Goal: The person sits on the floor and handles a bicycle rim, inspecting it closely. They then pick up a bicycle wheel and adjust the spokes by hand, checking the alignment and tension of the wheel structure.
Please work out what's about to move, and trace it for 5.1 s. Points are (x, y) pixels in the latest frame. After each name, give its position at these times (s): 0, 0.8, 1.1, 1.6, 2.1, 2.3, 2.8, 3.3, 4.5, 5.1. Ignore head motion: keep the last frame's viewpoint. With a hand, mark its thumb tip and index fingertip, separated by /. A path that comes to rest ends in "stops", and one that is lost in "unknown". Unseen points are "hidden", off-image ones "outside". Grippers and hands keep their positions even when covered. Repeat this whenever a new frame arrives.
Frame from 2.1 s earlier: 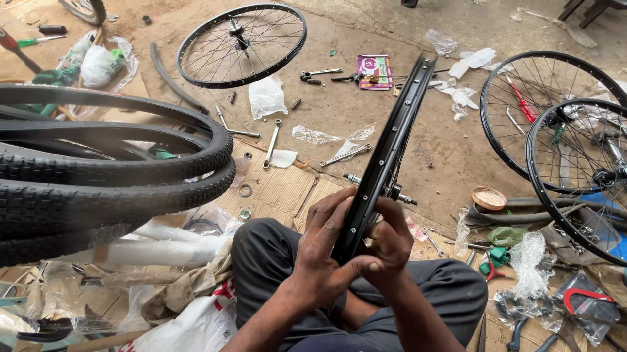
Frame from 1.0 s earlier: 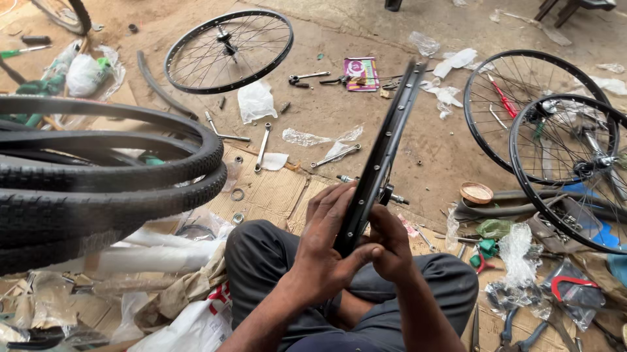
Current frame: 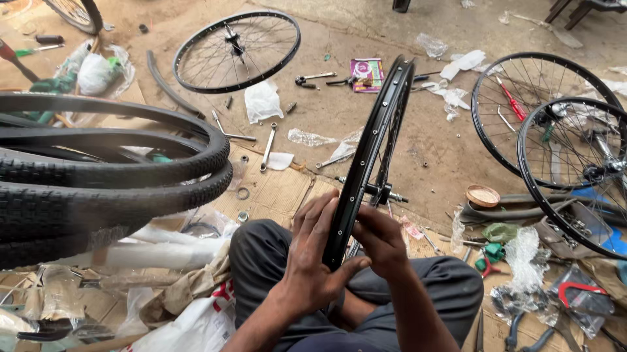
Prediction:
small metal spoke key: hidden hidden hidden hidden hidden hidden (359, 236) hidden hidden (378, 241)
left hand: (366, 262)/(331, 199) (368, 250)/(336, 191) (366, 255)/(335, 193) (371, 259)/(341, 194) (370, 263)/(343, 199) (365, 264)/(339, 201) (367, 264)/(344, 206) (368, 257)/(338, 198) (377, 259)/(344, 198) (386, 277)/(357, 207)
right hand: (353, 228)/(346, 209) (352, 233)/(344, 213) (338, 241)/(342, 212) (340, 241)/(335, 215) (358, 245)/(345, 227) (341, 248)/(342, 226) (351, 241)/(357, 232) (353, 227)/(344, 216) (366, 242)/(374, 219) (355, 230)/(372, 227)

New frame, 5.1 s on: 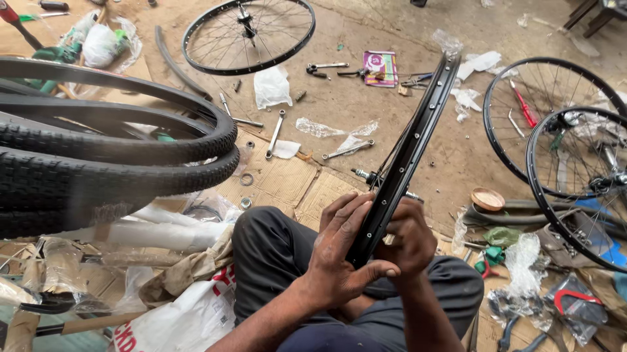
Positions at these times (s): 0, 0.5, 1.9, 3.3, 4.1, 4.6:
black spoked bicycle wheel: (401, 166) (394, 165) (387, 159) (391, 166) stops
small metal spoke key: (389, 239) (392, 211) hidden hidden (372, 229) hidden
left hand: (397, 276)/(371, 202) (383, 258)/(362, 196) (381, 250)/(351, 186) (379, 250)/(353, 191) (379, 258)/(350, 192) (381, 261)/(354, 193)
right hand: (366, 226)/(383, 223) (384, 223)/(395, 216) (341, 208)/(348, 193) (359, 236)/(364, 223) (351, 220)/(367, 211) (367, 237)/(366, 202)

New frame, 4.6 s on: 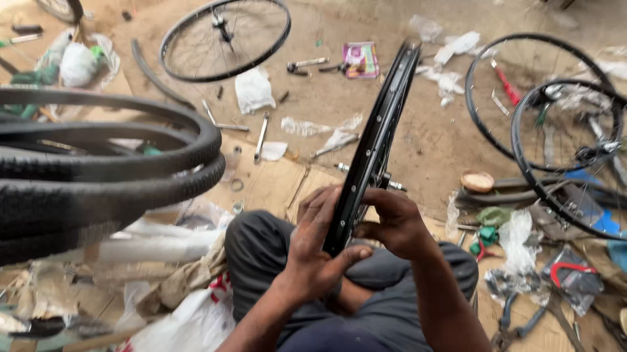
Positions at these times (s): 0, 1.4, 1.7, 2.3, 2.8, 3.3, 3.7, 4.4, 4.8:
black spoked bicycle wheel: (374, 156) (373, 162) (367, 167) (368, 166) (370, 163) (373, 163) (373, 170) (379, 161) (378, 164)
left hand: (370, 252)/(339, 187) (371, 263)/(342, 198) (361, 243)/(333, 186) (363, 253)/(329, 193) (366, 257)/(336, 194) (365, 265)/(335, 211) (371, 259)/(340, 196) (378, 262)/(350, 198) (375, 265)/(346, 201)
right hand: (356, 230)/(353, 197) (342, 229)/(354, 220) (346, 234)/(350, 222) (347, 227)/(333, 207) (340, 223)/(348, 218) (355, 215)/(362, 205) (344, 235)/(352, 216) (349, 217)/(359, 204) (356, 251)/(345, 224)

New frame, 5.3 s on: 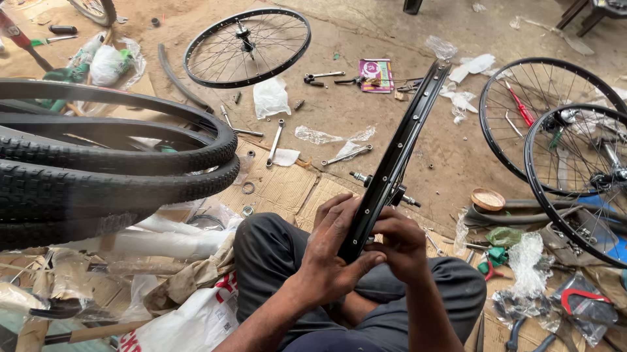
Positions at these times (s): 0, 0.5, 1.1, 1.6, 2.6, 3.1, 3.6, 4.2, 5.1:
left hand: (383, 259)/(362, 198) (379, 257)/(354, 198) (375, 258)/(353, 199) (384, 260)/(359, 200) (380, 252)/(351, 189) (375, 254)/(348, 195) (383, 255)/(358, 193) (380, 262)/(354, 203) (386, 257)/(358, 192)
right hand: (366, 248)/(366, 233) (359, 237)/(360, 230) (363, 235)/(364, 227) (360, 245)/(369, 231) (356, 219)/(341, 206) (359, 240)/(361, 228) (345, 222)/(344, 209) (371, 217)/(377, 208) (368, 238)/(368, 212)

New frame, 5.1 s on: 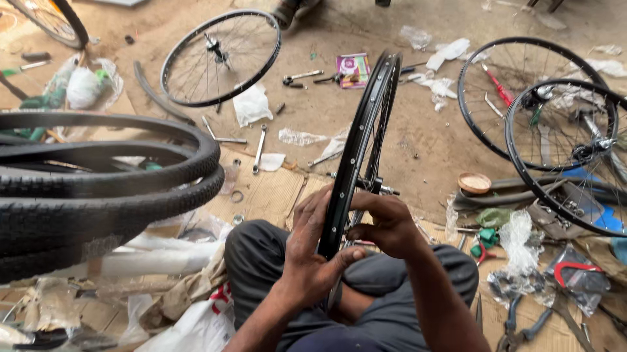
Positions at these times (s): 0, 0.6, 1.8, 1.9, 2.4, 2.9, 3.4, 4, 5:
black spoked bicycle wheel: (363, 164) (363, 164) (362, 166) (366, 171) (362, 168) (364, 166) (362, 167) (375, 173) (368, 167)
left hand: (363, 253)/(331, 191) (370, 255)/(337, 192) (367, 253)/(336, 195) (364, 256)/(333, 196) (357, 249)/(330, 195) (364, 256)/(328, 197) (373, 263)/(341, 197) (375, 268)/(346, 204) (367, 265)/(340, 197)
right hand: (348, 235)/(345, 209) (341, 232)/(334, 214) (353, 243)/(342, 214) (339, 239)/(345, 211) (344, 244)/(344, 215) (358, 227)/(351, 214) (334, 225)/(350, 225) (355, 251)/(350, 224) (343, 240)/(344, 222)

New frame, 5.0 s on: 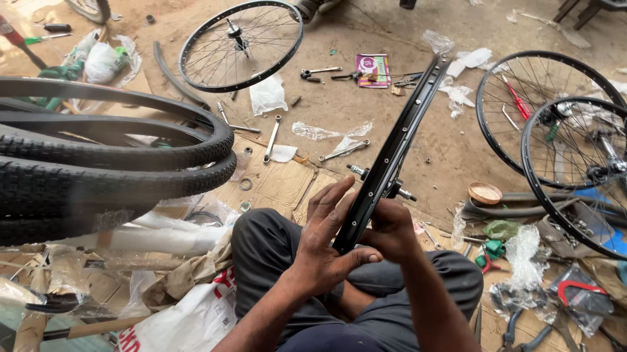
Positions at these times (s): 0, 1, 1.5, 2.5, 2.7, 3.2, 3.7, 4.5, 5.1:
left hand: (380, 261)/(358, 191) (378, 256)/(356, 192) (379, 258)/(358, 195) (371, 252)/(343, 196) (379, 256)/(349, 194) (374, 259)/(347, 195) (378, 257)/(351, 198) (391, 269)/(366, 207) (374, 270)/(351, 217)
right hand: (355, 235)/(357, 217) (355, 238)/(355, 207) (347, 234)/(358, 211) (365, 234)/(363, 221) (359, 231)/(355, 214) (353, 244)/(359, 229) (365, 246)/(352, 218) (356, 235)/(362, 229) (365, 214)/(369, 207)

